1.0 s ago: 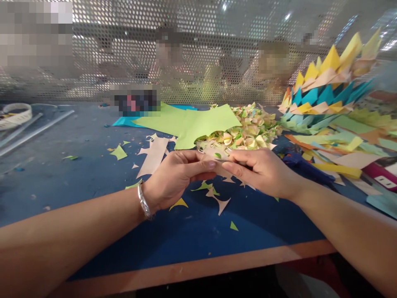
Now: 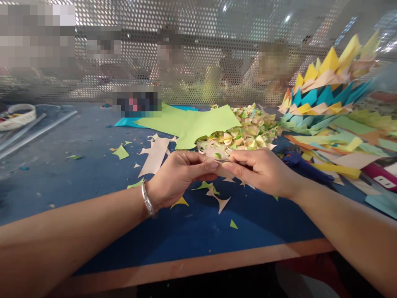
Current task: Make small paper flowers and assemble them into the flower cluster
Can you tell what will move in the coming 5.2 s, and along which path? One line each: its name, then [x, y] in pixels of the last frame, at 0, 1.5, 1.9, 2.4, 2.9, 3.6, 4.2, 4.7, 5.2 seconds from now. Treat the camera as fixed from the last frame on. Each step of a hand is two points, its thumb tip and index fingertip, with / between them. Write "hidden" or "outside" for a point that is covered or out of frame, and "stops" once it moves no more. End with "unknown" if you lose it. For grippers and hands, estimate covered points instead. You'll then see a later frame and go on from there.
short peach paper strip: [223, 171] [226, 178] [224, 174] [225, 176] [225, 178] [228, 179] [226, 186] [219, 192] [222, 193]
left hand: [223, 166]/[219, 168] [229, 174]/[221, 178] [221, 168]/[216, 171] [223, 170]/[219, 173] [223, 172]/[219, 176] [229, 177]/[221, 179] [227, 180]/[215, 182] [221, 181]/[213, 182] [228, 183]/[210, 183]

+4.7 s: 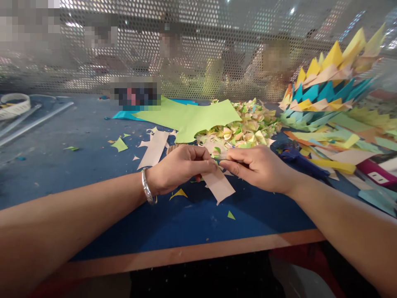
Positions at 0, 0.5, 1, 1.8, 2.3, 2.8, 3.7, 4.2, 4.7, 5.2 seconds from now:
red-handled thread snips: [223, 158] [223, 159] [223, 158] [230, 164] [227, 170] [229, 173] [233, 178] stops
short peach paper strip: [218, 183] [221, 184] [194, 178] [189, 173] [189, 173] hidden hidden hidden hidden hidden
small peach paper flower piece: hidden hidden hidden [210, 157] [207, 140] [212, 149] [221, 144] [220, 146] [217, 147] [217, 146]
left hand: [220, 173]/[212, 174] [227, 175]/[210, 174] [198, 165]/[189, 170] [213, 166]/[215, 157] [204, 137]/[205, 135] [214, 148]/[215, 138] [222, 142]/[220, 149] [226, 146]/[226, 154] [222, 148]/[220, 156] [223, 148]/[219, 156]
right hand: [221, 165]/[245, 171] [220, 167]/[243, 172] [221, 166]/[243, 172] [217, 171]/[231, 171] [214, 178]/[225, 168] [217, 160]/[212, 162] [226, 142]/[227, 143] [224, 144]/[227, 144] [220, 147]/[222, 147] [222, 146]/[223, 146]

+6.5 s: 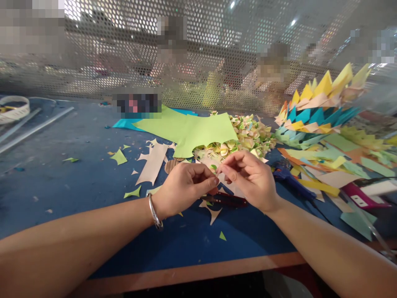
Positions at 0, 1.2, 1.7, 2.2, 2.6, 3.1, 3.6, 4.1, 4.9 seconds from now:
small peach paper flower piece: [218, 175] [219, 176] [219, 177] [220, 177] [221, 178] [220, 177] [218, 176] [203, 160] [200, 159]
thin blue stick tool: hidden hidden hidden hidden hidden hidden hidden [238, 175] [231, 166]
left hand: [221, 181]/[217, 192] [223, 183]/[217, 187] [223, 183]/[216, 193] [222, 181]/[215, 193] [223, 184]/[217, 196] [223, 183]/[216, 191] [224, 181]/[215, 172] [207, 161]/[203, 157] [204, 162]/[201, 161]
right hand: [222, 169]/[224, 167] [220, 173]/[221, 176] [219, 174]/[221, 178] [220, 173]/[221, 179] [221, 173]/[223, 179] [220, 174]/[222, 179] [220, 173]/[223, 179] [238, 155]/[237, 162] [233, 171]/[236, 172]

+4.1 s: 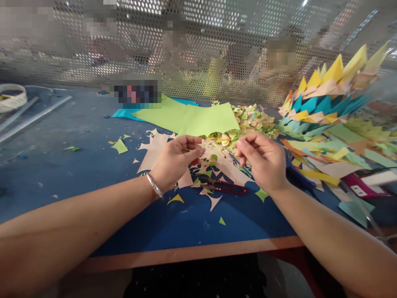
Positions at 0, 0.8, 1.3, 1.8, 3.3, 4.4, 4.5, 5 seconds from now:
small peach paper flower piece: [203, 148] [201, 147] [206, 153] [208, 154] [213, 159] [214, 162] [214, 162] [216, 167]
thin blue stick tool: [239, 163] [231, 156] [248, 151] [238, 141] [238, 144] [238, 153] stops
left hand: [207, 149]/[203, 146] [205, 150]/[202, 149] [211, 156]/[207, 155] [213, 157]/[207, 156] [216, 157]/[213, 167] [214, 163]/[214, 171] [216, 162]/[214, 170] [219, 169]/[215, 172]
right hand: [239, 143]/[238, 150] [233, 161]/[236, 161] [243, 145]/[244, 142] [249, 132]/[253, 135] [242, 137]/[248, 139] [236, 146]/[238, 151] [234, 147]/[237, 151] [228, 155]/[232, 165]

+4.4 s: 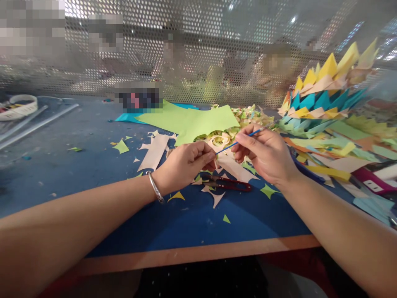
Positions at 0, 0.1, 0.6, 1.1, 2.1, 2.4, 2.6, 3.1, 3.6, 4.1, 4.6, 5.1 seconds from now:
small peach paper flower piece: [215, 155] [215, 154] [217, 159] [219, 164] [219, 162] [218, 159] [218, 160] [216, 158] [209, 157] [209, 154] [215, 153] [215, 155]
thin blue stick tool: [239, 142] [239, 142] [239, 144] [241, 143] [243, 147] [243, 145] [242, 146] [241, 147] [256, 139] [241, 136] hidden hidden
left hand: [215, 156]/[215, 165] [216, 155]/[215, 163] [220, 161]/[216, 165] [221, 154]/[218, 165] [220, 163]/[216, 161] [217, 154]/[213, 156] [218, 160]/[214, 155] [217, 161]/[214, 157] [208, 152]/[204, 150] [210, 153]/[206, 146] [216, 157]/[209, 152] [218, 159]/[211, 152]
right hand: [236, 135]/[239, 142] [234, 137]/[238, 142] [229, 145]/[233, 156] [230, 145]/[234, 153] [232, 148]/[236, 156] [231, 147]/[235, 155] [231, 149]/[235, 155] [228, 151]/[232, 157] [245, 142]/[254, 149] [232, 151]/[245, 158] [222, 157]/[220, 156] [219, 159]/[216, 160]

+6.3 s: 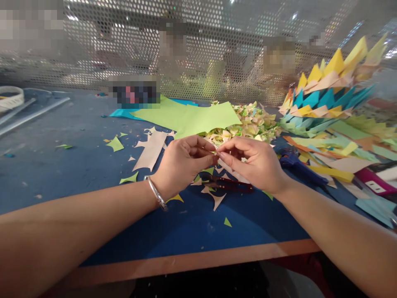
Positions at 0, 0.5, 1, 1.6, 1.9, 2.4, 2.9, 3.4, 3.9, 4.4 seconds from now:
small peach paper flower piece: [216, 153] [217, 152] [218, 155] [217, 153] [216, 148] [215, 147] [218, 151] [226, 154] [229, 147] [225, 148]
left hand: [222, 160]/[214, 153] [220, 157]/[214, 156] [220, 160]/[216, 161] [219, 156]/[214, 156] [215, 149]/[211, 142] [216, 152]/[210, 145] [221, 157]/[215, 146] [213, 154]/[213, 150] [214, 152]/[216, 154] [214, 150]/[211, 150]
right hand: [220, 156]/[218, 157] [222, 154]/[218, 154] [222, 156]/[219, 158] [224, 155]/[223, 159] [223, 153]/[222, 150] [222, 154]/[220, 152] [222, 155]/[220, 155] [229, 159]/[228, 160] [233, 146]/[233, 150] [229, 151]/[230, 154]

